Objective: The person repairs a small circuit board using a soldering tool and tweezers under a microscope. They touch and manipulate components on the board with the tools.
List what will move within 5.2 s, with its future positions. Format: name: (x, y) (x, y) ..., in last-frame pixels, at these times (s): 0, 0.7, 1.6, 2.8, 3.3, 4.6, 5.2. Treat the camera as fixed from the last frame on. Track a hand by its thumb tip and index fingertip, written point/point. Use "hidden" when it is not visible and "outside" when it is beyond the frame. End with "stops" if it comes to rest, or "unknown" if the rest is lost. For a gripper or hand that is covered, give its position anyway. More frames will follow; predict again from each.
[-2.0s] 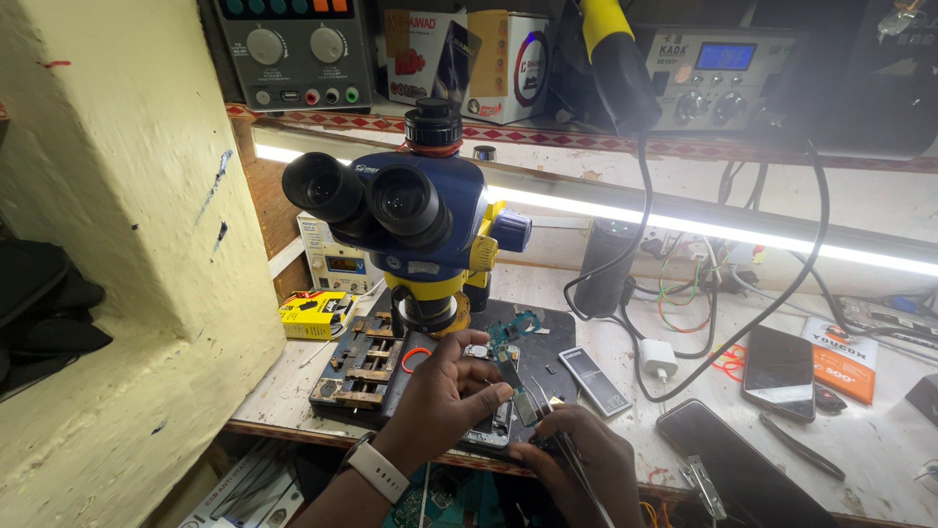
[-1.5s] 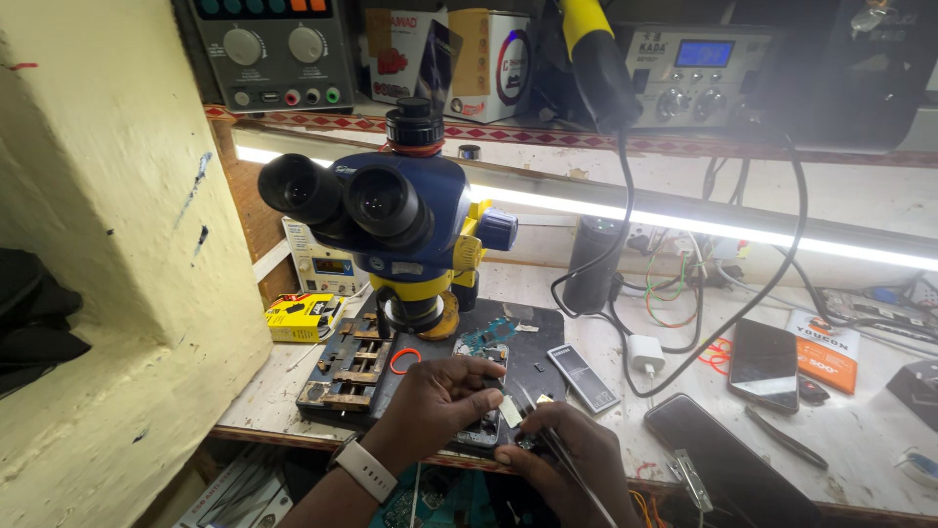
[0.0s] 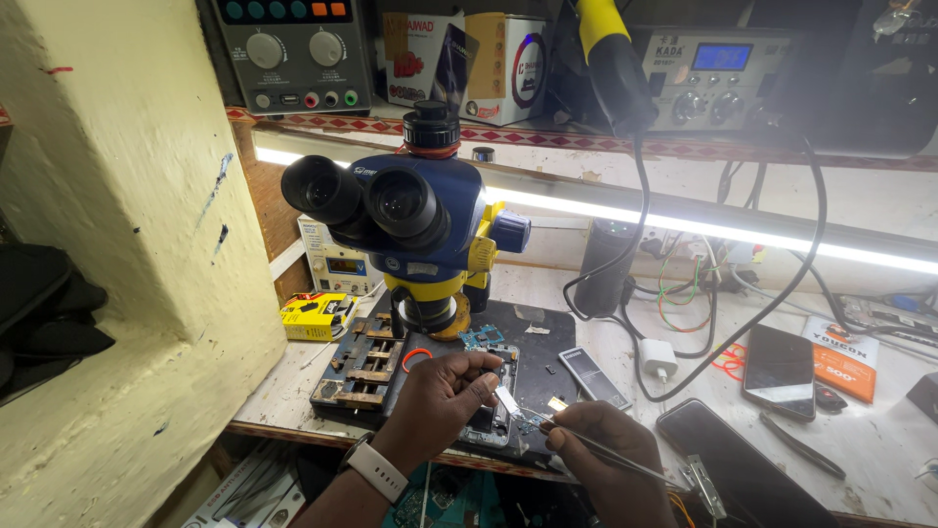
curved metal tweezers: (604, 450) (593, 450) (558, 471) (551, 459) (583, 468) hidden hidden
small silver shield plate: (506, 399) (500, 402) (497, 390) (500, 396) hidden (537, 399) (537, 399)
left hand: (493, 382)/(499, 368) (489, 376)/(497, 367) (479, 363)/(489, 363) (490, 370)/(495, 371) (488, 374)/(495, 371) (485, 380)/(491, 373) (486, 384)/(494, 375)
right hand: (555, 436)/(558, 427) (547, 442)/(548, 429) (524, 449)/(524, 422) (524, 451)/(528, 423) (544, 434)/(547, 411) (684, 389)/(699, 376) (650, 399)/(672, 383)

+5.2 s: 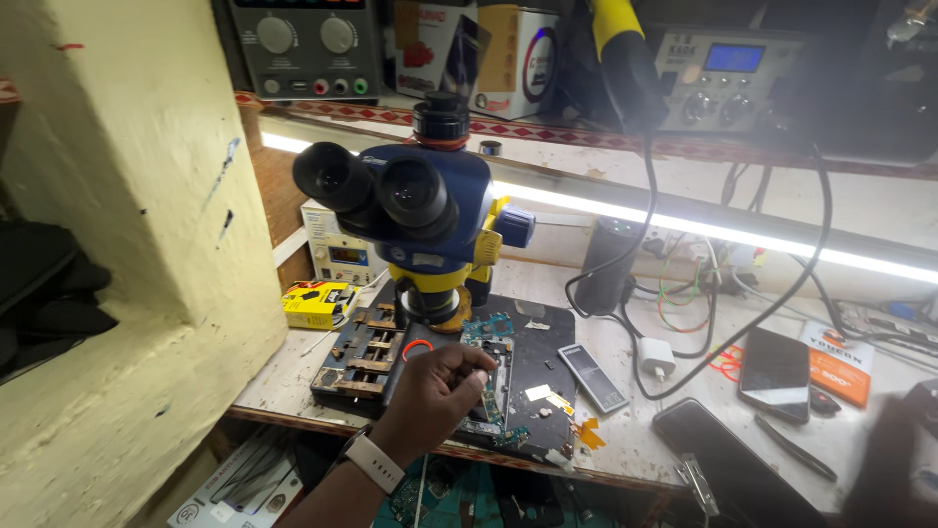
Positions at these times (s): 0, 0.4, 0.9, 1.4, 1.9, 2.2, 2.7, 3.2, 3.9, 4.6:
curved metal tweezers: hidden (617, 451) (585, 436) (586, 444) (581, 444) (578, 445) (582, 447) (590, 437) (593, 427) (587, 428)
left hand: (482, 377)/(490, 368) (477, 381)/(488, 365) (489, 384)/(495, 366) (480, 374)/(467, 318) (486, 381)/(464, 316) (480, 378)/(470, 321) (494, 404)/(495, 380) (492, 399)/(491, 380) (490, 396)/(490, 377) (490, 393)/(488, 334)
right hand: (645, 394)/(667, 378) (555, 415)/(579, 387) (518, 440)/(540, 386) (541, 412)/(549, 396) (543, 409)/(546, 397) (544, 410)/(547, 395) (551, 411)/(550, 393) (555, 409)/(558, 383) (558, 403)/(568, 364) (550, 405)/(565, 367)

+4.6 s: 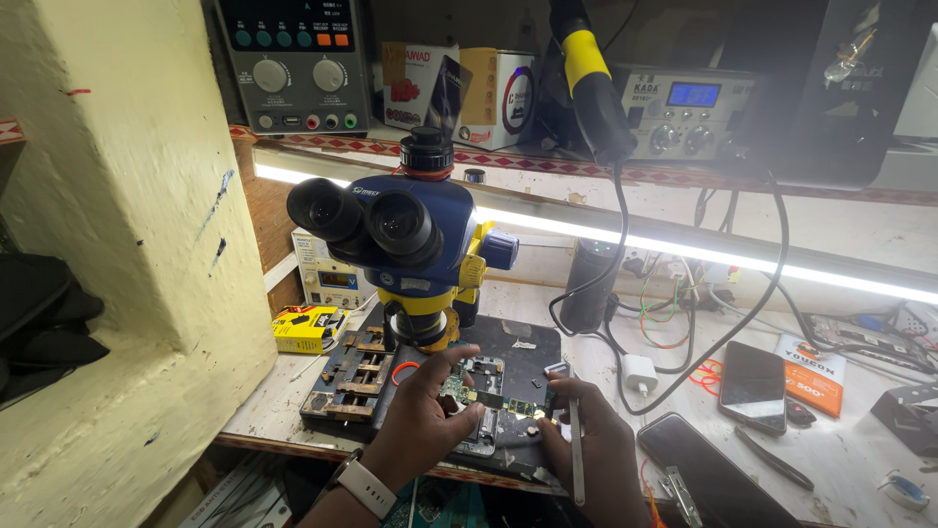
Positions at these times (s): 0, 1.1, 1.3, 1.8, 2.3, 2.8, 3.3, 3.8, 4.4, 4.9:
curved metal tweezers: (576, 444) (583, 445) (604, 438) (597, 428) (595, 436) (595, 436) (603, 430) stops
left hand: (482, 411)/(480, 353) (485, 417)/(491, 392) (474, 410)/(480, 391) (468, 405)/(472, 388) (468, 408)/(472, 388) (466, 410)/(472, 389) (464, 407)/(469, 387) (466, 409)/(470, 390) (466, 409)/(474, 390) (470, 411)/(478, 390)
right hand: (540, 422)/(555, 385) (547, 413)/(566, 375) (577, 399)/(574, 381) (564, 419)/(562, 404) (555, 427)/(557, 423) (554, 424)/(556, 422) (562, 421)/(557, 422) (563, 424)/(560, 425) (558, 426)/(557, 427) (556, 426)/(555, 426)

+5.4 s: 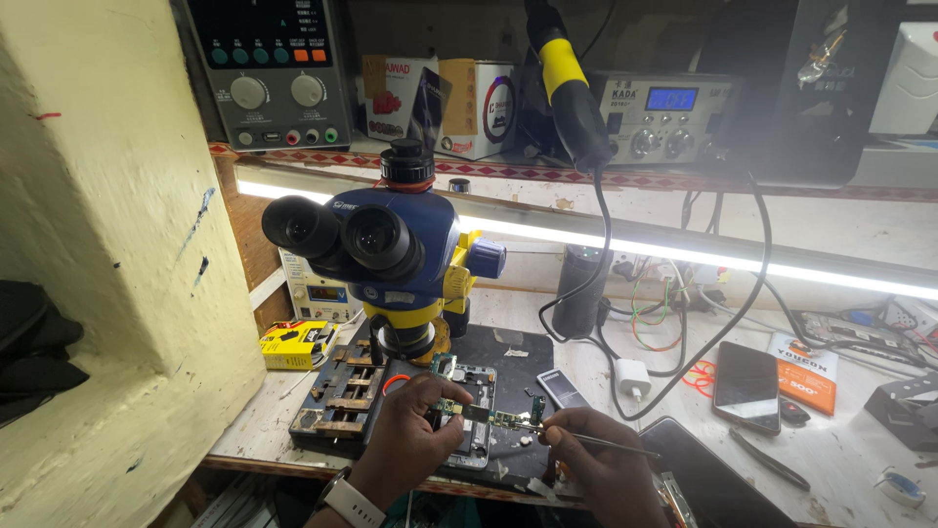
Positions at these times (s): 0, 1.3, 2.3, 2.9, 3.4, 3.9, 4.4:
green phone circuit board: (481, 414) (488, 415) (488, 400) (487, 387) (474, 399) stops
curved metal tweezers: (594, 440) (691, 479) (556, 445) (544, 450) (540, 444) (567, 430) (566, 425)
left hand: (462, 421)/(468, 401) (457, 422)/(466, 396) (473, 420)/(446, 342) (483, 422)/(480, 370) (473, 419)/(473, 405) (475, 431)/(475, 386) (476, 429)/(483, 378)
right hand: (548, 435)/(546, 434) (681, 439)/(672, 398) (523, 431)/(527, 407) (502, 422)/(516, 406) (495, 431)/(499, 417) (537, 420)/(528, 403) (533, 425)/(528, 408)

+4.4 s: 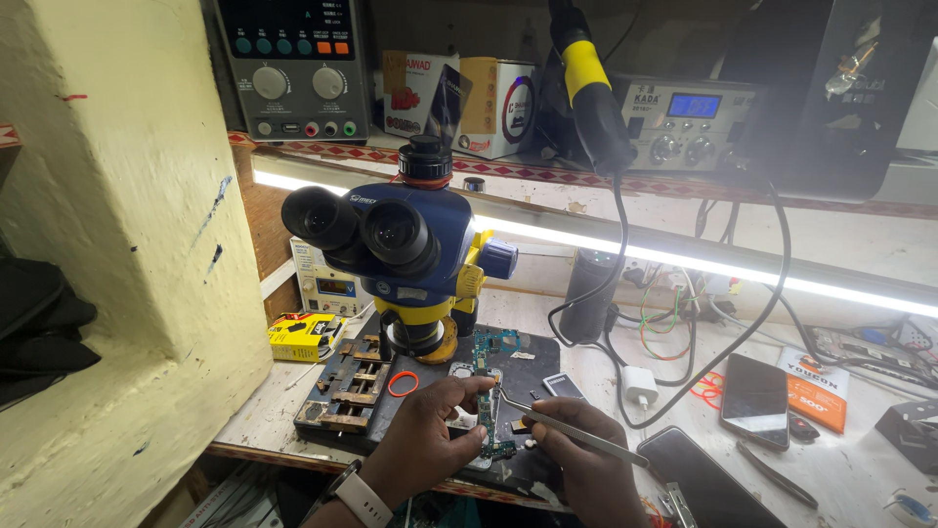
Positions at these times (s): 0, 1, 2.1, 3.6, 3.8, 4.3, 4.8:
curved metal tweezers: (575, 433) (578, 437) (572, 435) (571, 444) (569, 450) (566, 461) (561, 465)
right hand: (541, 431)/(536, 414) (542, 438)/(537, 427) (539, 438)/(534, 428) (536, 444)/(526, 422) (531, 447)/(524, 421) stops

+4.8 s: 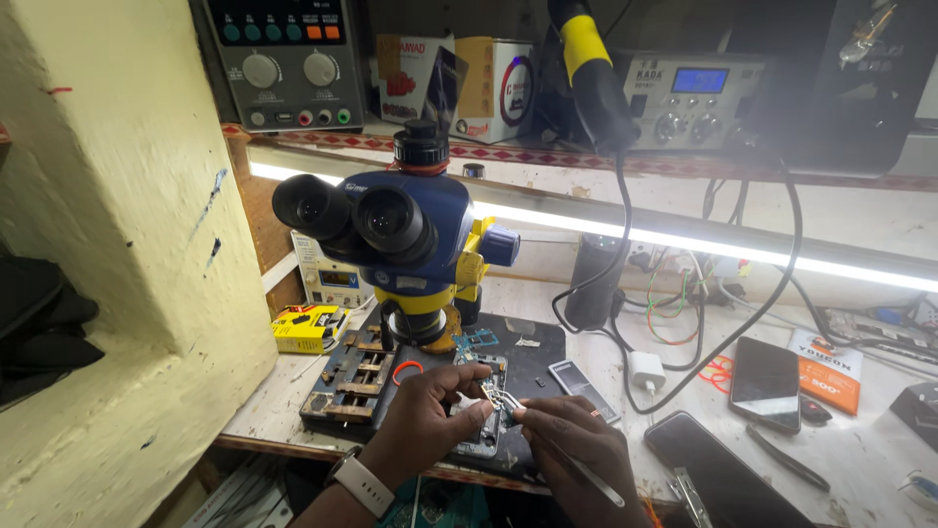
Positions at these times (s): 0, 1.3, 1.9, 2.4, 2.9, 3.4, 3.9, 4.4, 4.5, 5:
green phone circuit board: (488, 393) (487, 395) (495, 395) (512, 384) (497, 389) stops
curved metal tweezers: (564, 455) (535, 454) (531, 449) (550, 450) (539, 472) (542, 461) (540, 463) (538, 465) (537, 465) (530, 463)
left hand: (488, 414)/(486, 375) (490, 412)/(486, 380) (496, 414)/(493, 382) (499, 405)/(506, 366) stops
right hand: (527, 436)/(519, 413) (513, 443)/(508, 419) (522, 447)/(515, 427) (536, 446)/(526, 424) (522, 454)/(511, 420) (516, 438)/(506, 417) (516, 443)/(507, 418) (520, 454)/(506, 422) (518, 455)/(505, 423) (512, 449)/(505, 421)

